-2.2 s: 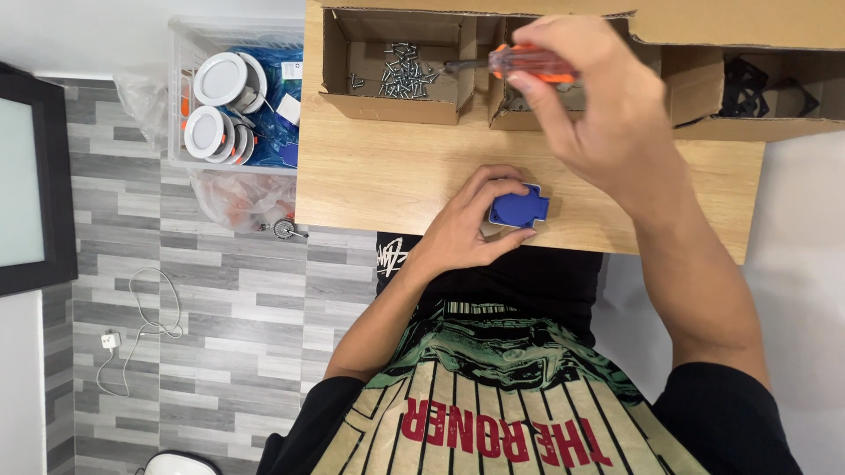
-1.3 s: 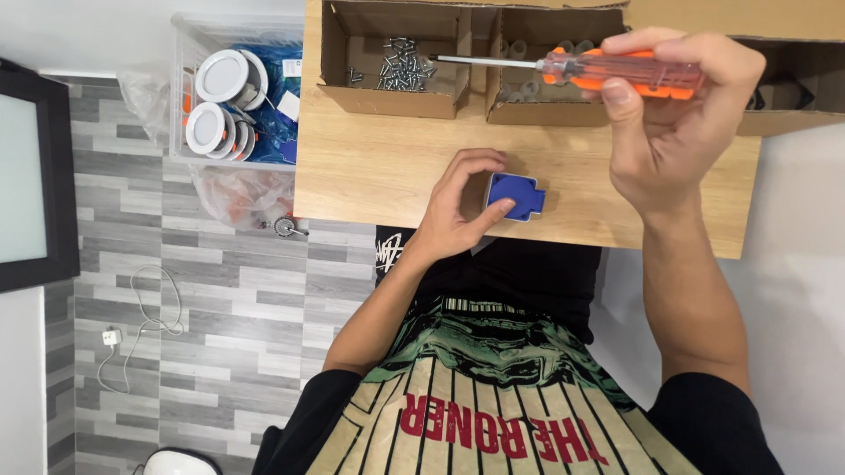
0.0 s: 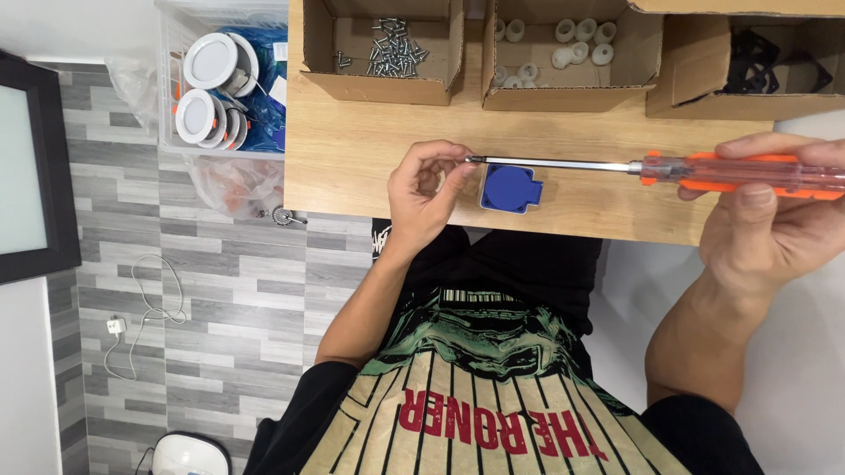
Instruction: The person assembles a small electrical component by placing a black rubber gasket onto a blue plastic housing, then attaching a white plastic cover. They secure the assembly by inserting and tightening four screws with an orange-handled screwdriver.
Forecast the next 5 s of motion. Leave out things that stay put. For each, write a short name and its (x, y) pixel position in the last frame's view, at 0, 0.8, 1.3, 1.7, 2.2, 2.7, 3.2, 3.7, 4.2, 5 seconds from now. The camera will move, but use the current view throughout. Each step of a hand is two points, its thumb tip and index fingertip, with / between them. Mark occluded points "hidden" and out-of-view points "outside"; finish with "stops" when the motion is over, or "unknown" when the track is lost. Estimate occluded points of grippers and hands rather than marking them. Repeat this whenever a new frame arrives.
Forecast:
orange-handled screwdriver: (676, 169) (674, 181) (701, 155) (648, 137) (617, 123) (627, 122) (612, 124) (620, 133) (612, 129) (610, 148)
small silver screw: (469, 160) (475, 181) (547, 173) (527, 176) stops
left hand: (473, 170)/(462, 153) (477, 189)/(470, 180) (532, 226)/(519, 158) stops
right hand: (761, 184)/(800, 150) (771, 200)/(816, 147) (782, 148)/(747, 120) (660, 146)/(746, 31) (624, 129)/(682, 31) (559, 139)/(664, 50) (606, 139)/(642, 36) (546, 157)/(641, 55) (590, 163)/(631, 50) (636, 161)/(605, 71)

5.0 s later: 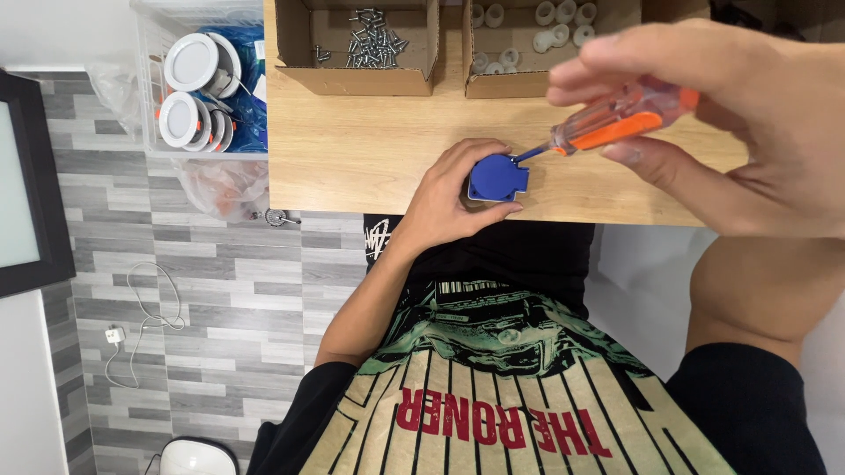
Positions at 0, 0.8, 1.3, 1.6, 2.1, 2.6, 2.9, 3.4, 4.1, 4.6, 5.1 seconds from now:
orange-handled screwdriver: (597, 127) (587, 107) (586, 115) (589, 123) (582, 134) (582, 137) (581, 142) (593, 122) (585, 142) (565, 117) (570, 134)
right hand: (624, 139)/(588, 46) (584, 114)/(585, 27) (516, 133)/(582, 34) (503, 177)/(588, 82) (565, 169)/(574, 69) (506, 189)/(560, 68) (610, 152)/(552, 77) (519, 123)/(583, 57) (567, 171)/(558, 96) (518, 131)/(544, 61) (575, 142)/(542, 113)

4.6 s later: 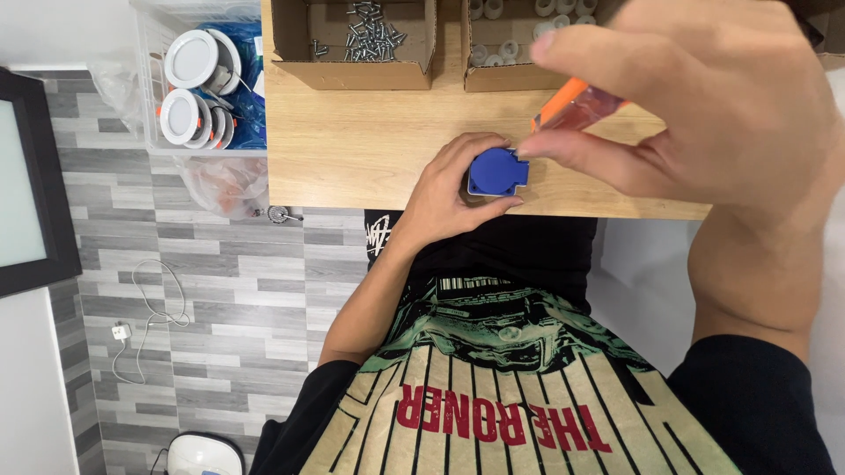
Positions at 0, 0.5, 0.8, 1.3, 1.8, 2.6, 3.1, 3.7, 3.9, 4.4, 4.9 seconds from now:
orange-handled screwdriver: (568, 108) (573, 126) (571, 124) (571, 123) (648, 74) (435, 13) (398, 33) (426, 13) (471, 2) (637, 70) (696, 254)
blue plastic housing: (496, 173) (496, 172) (498, 173) (496, 173) (496, 170) (509, 174) (510, 177) (508, 193) (508, 198) (540, 202) (540, 202)
small silver screw: (514, 155) (514, 154) (511, 152) (502, 145) (506, 147) (520, 153) (521, 155) (519, 170) (519, 177) (554, 181) (554, 181)
small silver screw: hidden hidden hidden hidden hidden hidden hidden (316, 14) (321, 16) (405, 69) (474, 207)
left hand: (520, 206)/(506, 144) (521, 204)/(506, 144) (524, 207)/(501, 142) (526, 204)/(495, 149) (525, 204)/(495, 150) (543, 214)/(516, 158) (541, 216)/(515, 161) (536, 233)/(508, 173) (536, 243)/(509, 175) (463, 195)/(450, 154) (476, 222)/(468, 183)
right hand: (521, 123)/(547, 51) (579, 133)/(545, 104) (541, 152)/(556, 93) (547, 138)/(609, 63) (696, 67)/(686, 25) (458, 37)/(481, 36) (423, 54)/(422, 62) (457, 35)/(483, 45) (488, 14)/outside (703, 91)/(832, 47) (768, 289)/outside

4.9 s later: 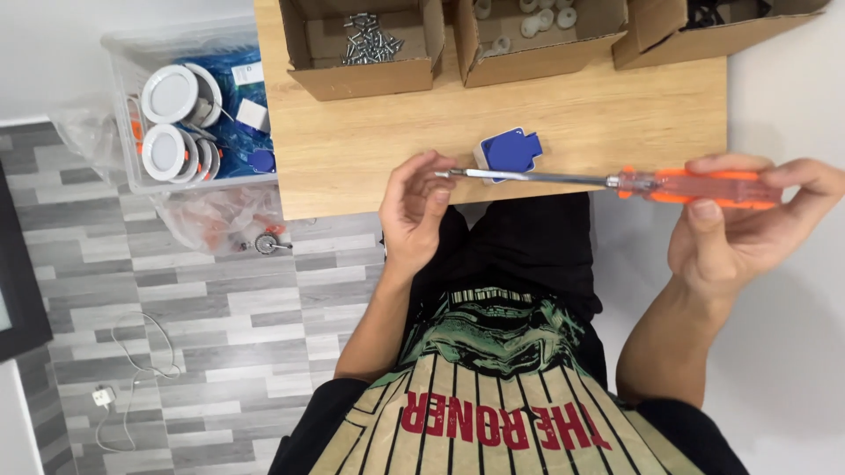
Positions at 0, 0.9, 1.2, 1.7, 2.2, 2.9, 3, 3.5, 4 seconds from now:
orange-handled screwdriver: (640, 183) (628, 187) (617, 192) (624, 193) (693, 170) (645, 113) (634, 115) (617, 111) (613, 108)
blue plastic housing: (510, 153) (510, 153) (510, 153) (510, 153) (497, 157) (501, 177) stops
small silver screw: (519, 132) (519, 132) (519, 132) (519, 132) (504, 134) (496, 153) (495, 156) (491, 168) hidden
small silver screw: (442, 173) (464, 189) (458, 191) (467, 200) (523, 198) (523, 152) (522, 154) (531, 157) (532, 157)
left hand: (447, 189)/(434, 154) (466, 196)/(462, 186) (458, 198)/(456, 188) (463, 205)/(465, 198) (484, 197)/(492, 166) (504, 209)/(493, 173) (504, 210)/(493, 172) (531, 214)/(514, 144) (528, 210)/(514, 152)
right hand: (702, 200)/(771, 182) (681, 194)/(722, 170) (669, 205)/(705, 190) (675, 201)/(711, 189) (798, 166)/(763, 135) (661, 127)/(768, 16) (645, 130)/(735, 27) (608, 120)/(656, 27) (548, 125)/(615, 51)

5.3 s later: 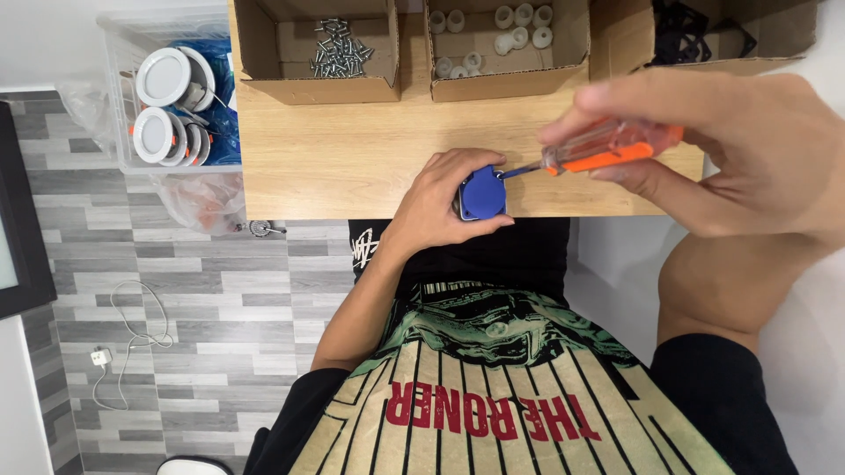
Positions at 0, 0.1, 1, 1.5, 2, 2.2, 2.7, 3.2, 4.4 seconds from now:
orange-handled screwdriver: (581, 152) (583, 152) (578, 145) (574, 138) (581, 143) (579, 149) (571, 133) (567, 150) (554, 164)
right hand: (620, 155)/(581, 91) (587, 172)/(588, 96) (605, 160)/(583, 70) (504, 164)/(579, 60) (603, 154)/(566, 77) (577, 172)/(570, 81) (493, 174)/(570, 85) (567, 171)/(559, 90) (535, 186)/(543, 144)

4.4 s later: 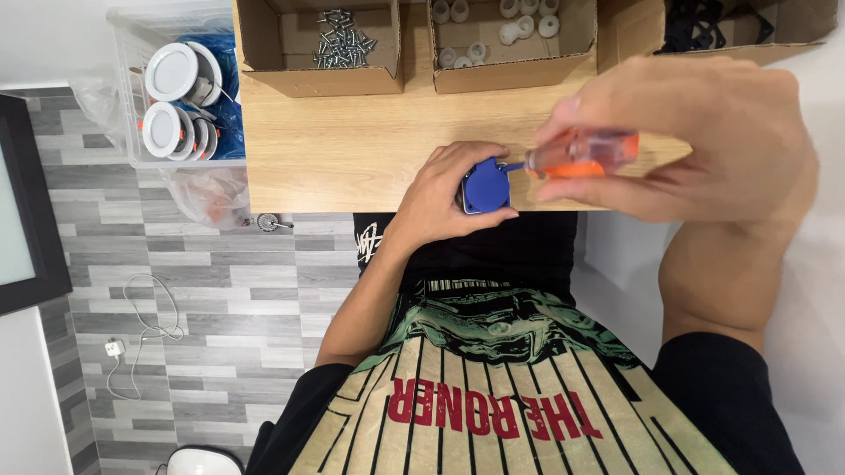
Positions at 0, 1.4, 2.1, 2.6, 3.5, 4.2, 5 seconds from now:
orange-handled screwdriver: (562, 158) (559, 164) (554, 151) (613, 79) outside (487, 17) (585, 149)
small silver screw: (502, 166) (503, 165) (490, 153) stops
small silver screw: hidden hidden hidden hidden hidden (347, 10) (427, 134)
left hand: (515, 218)/(506, 156) (515, 217)/(501, 154) (526, 194)/(490, 142) (530, 186)/(490, 142) (531, 185)/(489, 139) (531, 193)/(491, 139) (433, 150)/(423, 124)
right hand: (542, 181)/(551, 138) (543, 173)/(553, 129) (516, 144)/(614, 110) (625, 96)/(675, 58) (418, 5)/outside (508, 28)/outside (636, 161)/(668, 147)

